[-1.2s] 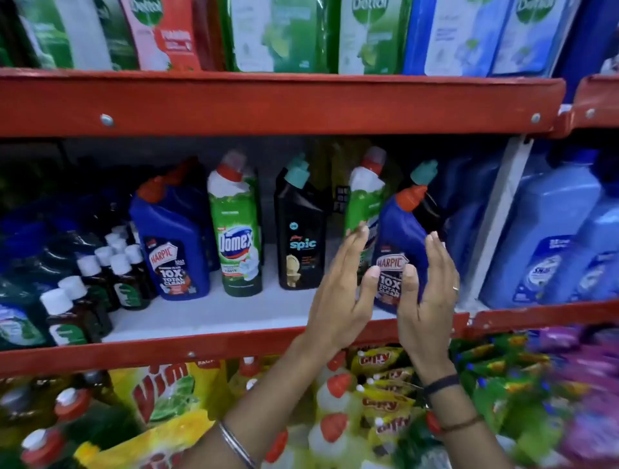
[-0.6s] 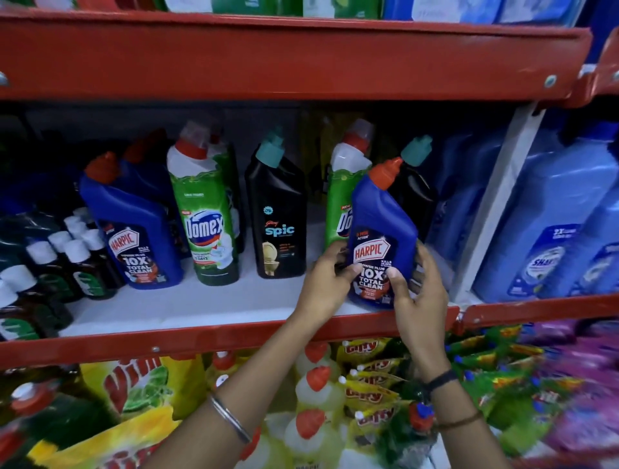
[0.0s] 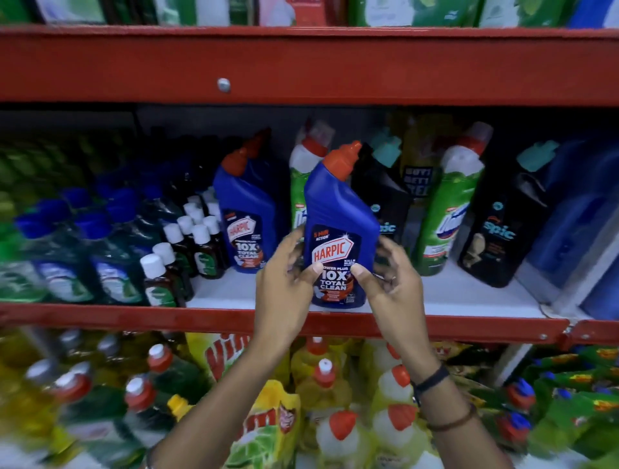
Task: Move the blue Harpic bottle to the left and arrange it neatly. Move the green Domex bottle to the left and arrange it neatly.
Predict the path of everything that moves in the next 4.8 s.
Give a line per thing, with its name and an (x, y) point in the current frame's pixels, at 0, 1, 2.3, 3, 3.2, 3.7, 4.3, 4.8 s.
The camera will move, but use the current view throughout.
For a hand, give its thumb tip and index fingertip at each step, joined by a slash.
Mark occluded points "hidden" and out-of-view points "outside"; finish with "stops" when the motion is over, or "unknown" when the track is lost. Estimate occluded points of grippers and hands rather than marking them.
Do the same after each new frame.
blue Harpic bottle: (340, 235) (235, 241) stops
green Domex bottle: (452, 205) (452, 205) (453, 208) (369, 217) (329, 222) (313, 226) stops
left hand: (316, 264)/(310, 224) (231, 274)/(206, 236) (440, 257)/(425, 210) (353, 267)/(333, 215) (320, 271)/(298, 221) (302, 276)/(279, 228) (425, 266)/(418, 235) (481, 231)/(472, 212)
right hand: (353, 264)/(369, 234) (260, 272)/(268, 244) (452, 244)/(467, 221) (369, 256)/(389, 228) (333, 260)/(350, 231) (315, 263)/(333, 239) (461, 257)/(475, 239) (500, 254)/(540, 222)

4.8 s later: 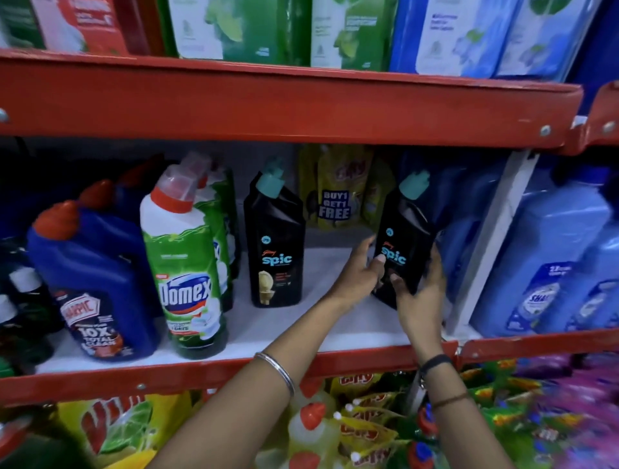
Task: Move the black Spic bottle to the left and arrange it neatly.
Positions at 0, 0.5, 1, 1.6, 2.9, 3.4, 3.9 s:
black Spic bottle: (402, 247) (383, 252) (294, 261) (275, 272) stops
left hand: (380, 256)/(374, 237) (365, 274)/(358, 245) (280, 290)/(254, 253) (262, 300)/(236, 261) (127, 312)/(155, 276) (20, 347)/(64, 300) outside/(33, 277)
right hand: (397, 278)/(430, 246) (383, 279)/(406, 245) (302, 296)/(321, 259) (289, 301)/(299, 268) (202, 312)/(192, 288) (149, 350)/(158, 307) (103, 319)/(140, 284)

